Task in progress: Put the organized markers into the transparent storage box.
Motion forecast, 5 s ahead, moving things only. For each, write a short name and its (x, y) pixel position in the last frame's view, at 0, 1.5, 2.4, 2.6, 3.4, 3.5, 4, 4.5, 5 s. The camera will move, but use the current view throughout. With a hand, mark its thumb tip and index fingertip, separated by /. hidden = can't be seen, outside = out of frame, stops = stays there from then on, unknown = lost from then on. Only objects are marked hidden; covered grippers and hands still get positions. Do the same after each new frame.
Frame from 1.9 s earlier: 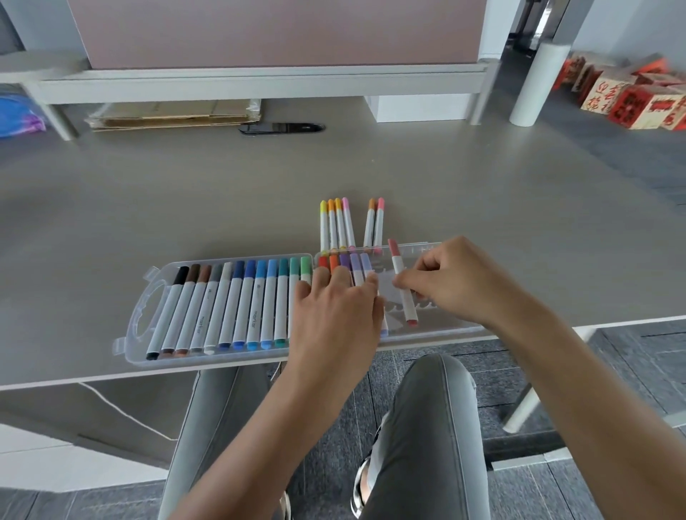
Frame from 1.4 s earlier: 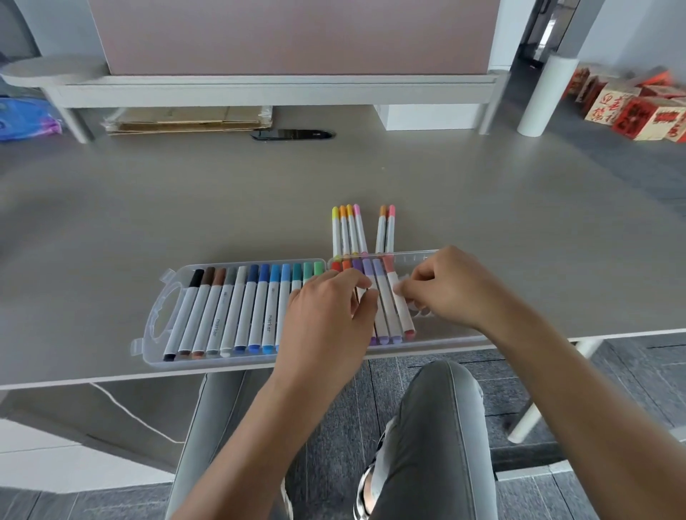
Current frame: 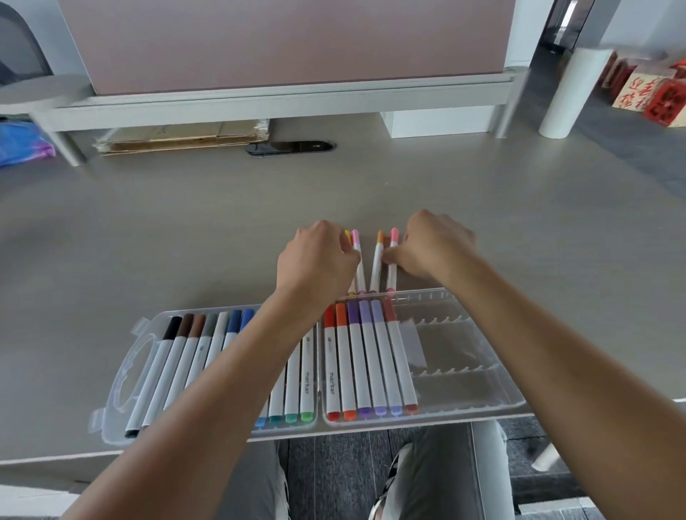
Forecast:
coral pink capped marker: (392, 261) (417, 362) (414, 356) stops
bright pink capped marker: (359, 262) (366, 305) (391, 355) (418, 356) (427, 353) stops
left hand: (349, 247)/(346, 251) (361, 303)/(365, 317) (389, 340)/(397, 305) (421, 335)/(418, 308) (433, 344)/(424, 338) (438, 346)/(429, 331) (345, 277)/(342, 280) (334, 259)/(334, 260) (354, 250)/(335, 257)
right hand: (385, 245)/(412, 251) (405, 337)/(425, 363) (421, 319)/(443, 338) (453, 313)/(470, 335) (441, 291)/(455, 317) (430, 283)/(444, 307) (381, 258)/(397, 267) (375, 257)/(398, 261) (371, 249)/(403, 261)

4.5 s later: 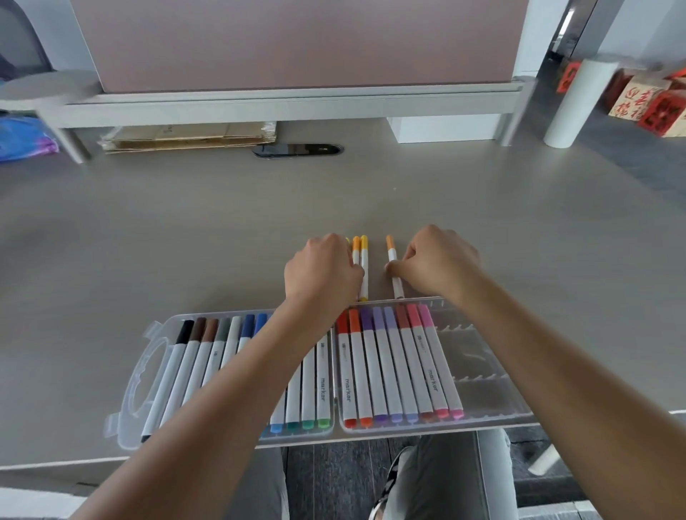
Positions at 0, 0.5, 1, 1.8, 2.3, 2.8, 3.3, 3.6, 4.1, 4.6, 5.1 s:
bright orange capped marker: (356, 263) (362, 258) (405, 294) (457, 360) (453, 358) stops
ochre orange capped marker: (394, 267) (398, 264) (457, 261) (510, 317) (492, 348) (482, 352) (473, 352) (468, 355) stops
golden yellow capped marker: (364, 267) (364, 267) (364, 267) (364, 267) (364, 267) (364, 267) (364, 267) (364, 267) (364, 267) (372, 270) (385, 251)
left hand: (347, 264)/(345, 266) (366, 256)/(348, 263) (406, 288)/(396, 307) (467, 345)/(456, 324) (473, 347)/(453, 334) (469, 353)/(452, 331) (457, 350)/(450, 331) (435, 347)/(443, 342) (410, 318)/(413, 327) (328, 265)/(330, 271) (343, 273)/(325, 281)
right hand: (386, 264)/(409, 267) (382, 255)/(414, 268) (458, 261)/(464, 284) (508, 313)/(513, 338) (484, 337)/(504, 365) (472, 342)/(503, 367) (463, 339)/(490, 362) (462, 336)/(490, 368) (456, 343)/(471, 349) (362, 262)/(393, 270) (382, 239)/(399, 258)

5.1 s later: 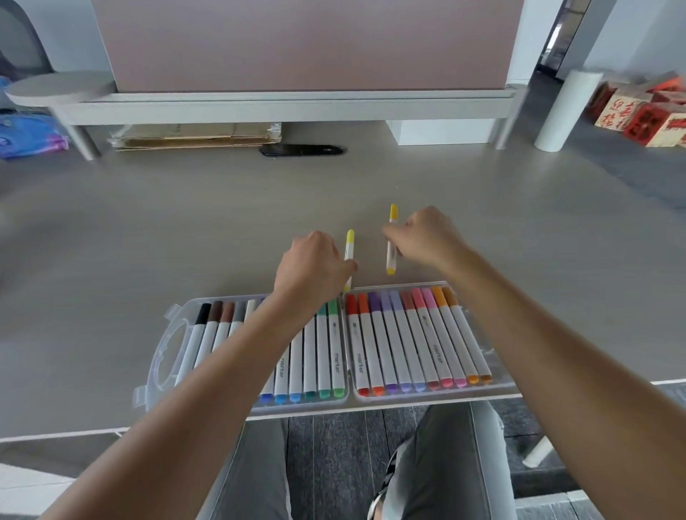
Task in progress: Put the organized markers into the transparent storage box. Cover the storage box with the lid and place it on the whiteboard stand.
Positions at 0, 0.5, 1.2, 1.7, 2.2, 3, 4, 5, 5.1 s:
clear plastic marker case: (343, 350) (343, 350) (343, 350) (343, 350) (343, 350) (343, 350) (412, 337) (333, 371) (330, 381)
golden yellow capped marker: (392, 239) (488, 294) (517, 353) (544, 354) (544, 354) (544, 354) hidden hidden hidden
lemon yellow capped marker: (348, 259) (384, 240) (436, 319) (459, 324) (488, 332) (484, 325) hidden hidden hidden
left hand: (352, 261)/(335, 269) (379, 251)/(370, 258) (441, 316)/(436, 293) (469, 321)/(458, 293) (492, 317)/(481, 315) (500, 333)/(481, 325) (489, 359)/(474, 295) (169, 422)/(187, 421) (187, 398)/(203, 387)
right hand: (388, 230)/(405, 248) (470, 278)/(483, 299) (477, 317)/(487, 332) (480, 310)/(494, 322) (541, 296)/(539, 321) (525, 299)/(531, 322) (542, 246)/(547, 211) (285, 444)/(281, 391) (287, 432)/(285, 394)

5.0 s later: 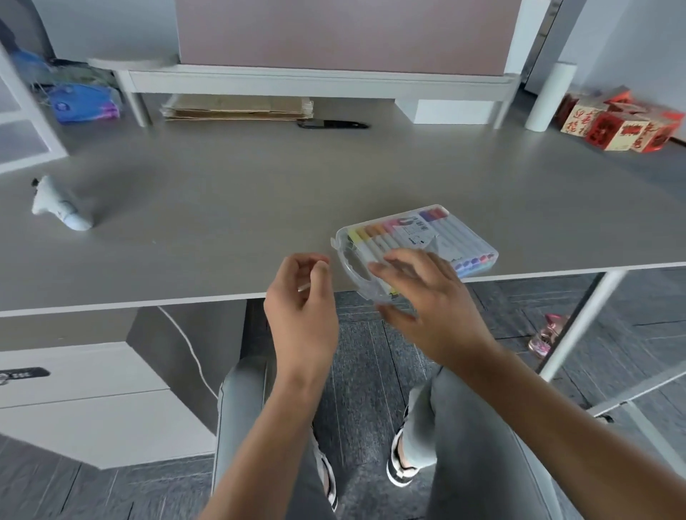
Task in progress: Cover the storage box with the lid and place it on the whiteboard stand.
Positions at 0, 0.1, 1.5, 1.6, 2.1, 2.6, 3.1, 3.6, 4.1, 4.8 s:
clear plastic marker case: (416, 249) (420, 247) (476, 176) (504, 183) outside outside hidden hidden hidden hidden
left hand: (316, 267)/(332, 263) (327, 251)/(338, 244) (456, 64)/(445, 108) (482, 70)/(457, 141) outside outside outside unknown
right hand: (381, 304)/(378, 263) (389, 286)/(387, 258) (524, 102)/(504, 128) (543, 119)/(536, 143) outside outside unknown

